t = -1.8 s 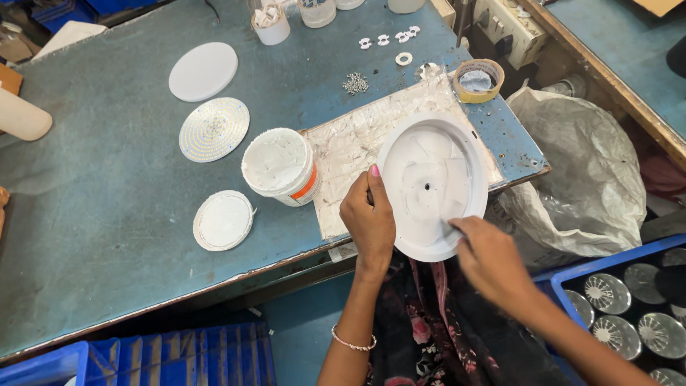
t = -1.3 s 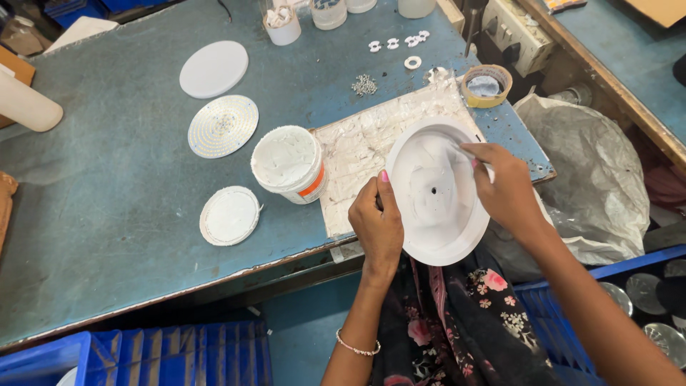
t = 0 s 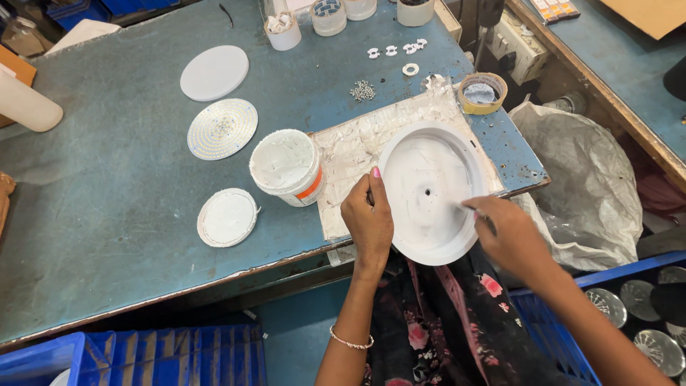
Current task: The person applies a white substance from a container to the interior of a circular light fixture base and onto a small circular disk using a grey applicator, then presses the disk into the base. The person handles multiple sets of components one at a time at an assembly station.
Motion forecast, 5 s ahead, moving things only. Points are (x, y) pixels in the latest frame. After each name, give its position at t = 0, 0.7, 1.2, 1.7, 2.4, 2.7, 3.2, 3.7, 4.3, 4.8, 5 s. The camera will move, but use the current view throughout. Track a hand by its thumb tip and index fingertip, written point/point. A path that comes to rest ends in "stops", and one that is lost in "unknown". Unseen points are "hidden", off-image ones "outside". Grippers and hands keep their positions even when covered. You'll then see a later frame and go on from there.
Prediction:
white round light fixture base: (431, 193) (429, 193) (396, 172) (397, 166) stops
round LED disk with metal back: (222, 129) (222, 129) (222, 129) (202, 123) (32, 130) (241, 281) (279, 285) (200, 294) (253, 254) (248, 254) (240, 263)
flat grey applicator: (475, 213) (406, 230) (482, 181) (492, 139) (395, 124) (305, 180) (312, 201) (268, 134) (280, 166) (287, 165) (277, 142)
left hand: (375, 172)/(381, 200) (369, 169)/(375, 189) (339, 185)/(353, 194) (225, 141)/(186, 126) (4, 167)/(36, 185) (164, 317)/(207, 307) (211, 320)/(266, 269) (139, 355)/(193, 280) (211, 296)/(241, 248) (208, 295)/(239, 245) (199, 307)/(232, 255)
right hand: (475, 226)/(463, 210) (427, 235)/(398, 220) (476, 189)/(474, 172) (490, 147)/(495, 130) (401, 131)/(400, 109) (314, 182)/(306, 167) (320, 205)/(308, 202) (270, 144)/(264, 140) (288, 163)/(287, 165) (292, 163)/(292, 160) (277, 146)/(280, 145)

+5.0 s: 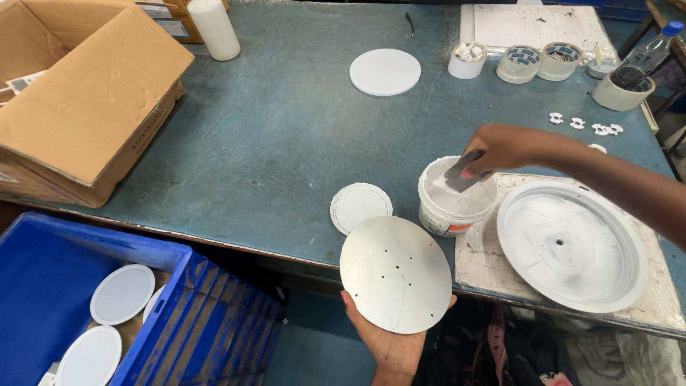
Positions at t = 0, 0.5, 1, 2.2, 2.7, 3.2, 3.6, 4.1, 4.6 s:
round LED disk with metal back: (396, 273) (394, 296) (397, 297) (414, 306) (411, 303) (421, 313) (420, 318) (411, 311) (402, 306)
flat grey applicator: (463, 172) (427, 257) (376, 289) (423, 275) (419, 312) (407, 340) (452, 373) (431, 269) (412, 280)
left hand: (343, 296)/(378, 259) (338, 310)/(383, 267) (352, 328)/(384, 286) (384, 329)/(410, 301) (364, 307)/(400, 282) (351, 296)/(408, 273) (348, 291)/(403, 272) (344, 294)/(383, 277) (338, 298)/(360, 281)
right hand: (466, 176)/(461, 175) (432, 264)/(417, 261) (397, 329)/(378, 293) (428, 283)/(417, 268) (433, 322)/(414, 304) (430, 350)/(397, 331) (485, 373)/(437, 364) (437, 279)/(420, 265) (409, 287)/(403, 274)

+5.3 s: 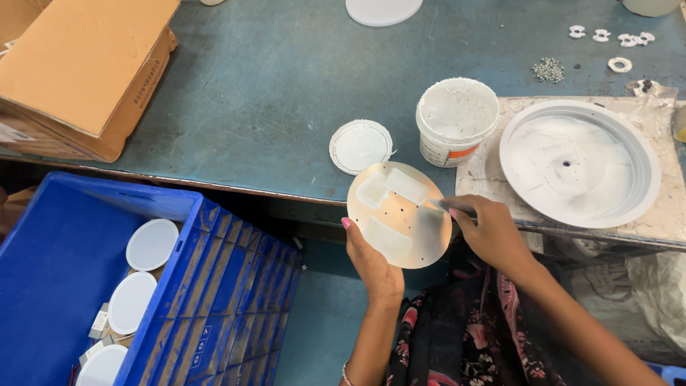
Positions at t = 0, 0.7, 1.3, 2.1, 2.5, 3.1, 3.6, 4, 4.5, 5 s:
flat grey applicator: (450, 206) (441, 249) (446, 212) (409, 246) (389, 194) (427, 240) (459, 227) (440, 206) (433, 217) (434, 254)
left hand: (343, 223)/(366, 202) (374, 228)/(392, 204) (362, 226)/(384, 201) (356, 221)/(384, 202) (357, 219)/(381, 199) (355, 208)/(377, 190) (348, 206)/(371, 193) (347, 213)/(369, 202) stops
right hand: (454, 212)/(445, 201) (454, 263)/(443, 241) (452, 220)/(442, 210) (421, 264)/(410, 237) (404, 209)/(385, 192) (450, 252)/(417, 234) (459, 227)/(439, 212) (456, 219)/(436, 199) (458, 229)/(428, 211) (452, 258)/(428, 248)

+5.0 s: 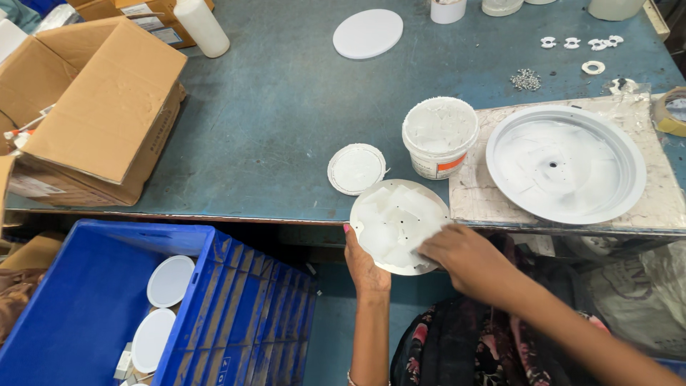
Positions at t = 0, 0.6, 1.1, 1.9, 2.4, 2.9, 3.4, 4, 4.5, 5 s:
white round light fixture base: (563, 164) (563, 164) (563, 164) (563, 164) (563, 164) (563, 164) (563, 164) (563, 164) (563, 164) (582, 126)
round LED disk with metal back: (400, 226) (402, 226) (402, 225) (537, 195) (677, 220) outside (602, 159) (589, 162) (589, 162) (607, 125)
flat grey applicator: (426, 256) (440, 255) (438, 261) (672, 196) outside outside outside outside outside outside
left hand: (346, 226)/(367, 212) (347, 225)/(367, 211) (347, 228)/(367, 213) (464, 173)/(488, 165) (618, 171)/(626, 193) (678, 163)/outside (599, 209)/(632, 183) (634, 220)/(610, 178) (599, 227)/(633, 204) (623, 170)/(631, 147)
right hand: (442, 258)/(419, 251) (457, 257)/(432, 247) (460, 285)/(439, 249) outside/(684, 189) outside outside outside outside outside outside

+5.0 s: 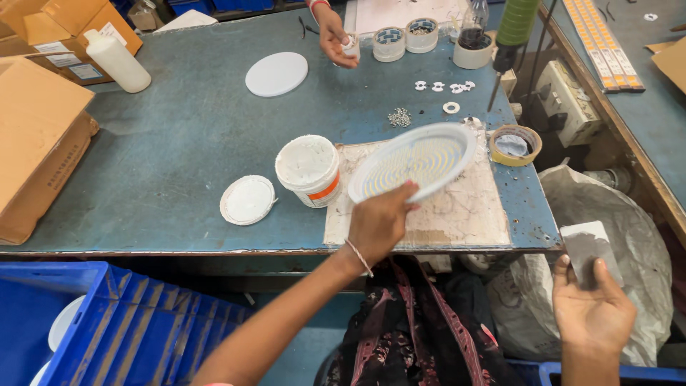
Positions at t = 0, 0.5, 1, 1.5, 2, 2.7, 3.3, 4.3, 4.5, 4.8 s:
white round light fixture base: (413, 165) (352, 59) hidden hidden hidden hidden hidden hidden hidden hidden
round LED disk with metal back: (413, 166) (353, 58) hidden hidden hidden hidden hidden hidden hidden hidden
flat grey applicator: (591, 253) (562, 238) (519, 233) (473, 228) (498, 241) (507, 255) (407, 200) (290, 174) (288, 174) (285, 179)
white round tub lid: (248, 199) (248, 199) (248, 199) (239, 200) (232, 177) (312, 142) (295, 157) (280, 164) stops
white tub with orange label: (310, 170) (310, 170) (310, 170) (310, 170) (310, 170) (310, 170) (310, 170) (291, 181) stops
left hand: (411, 204)/(412, 186) (363, 81)/(364, 76) unknown
right hand: (604, 264)/(601, 252) (573, 247)/(568, 234) (526, 240)/(522, 222) (481, 236)/(480, 219) (506, 249)/(504, 229) (516, 263)/(512, 244) (421, 200)/(416, 195) (303, 157)/(295, 133) (296, 136)/(308, 129) (298, 149)/(305, 130)

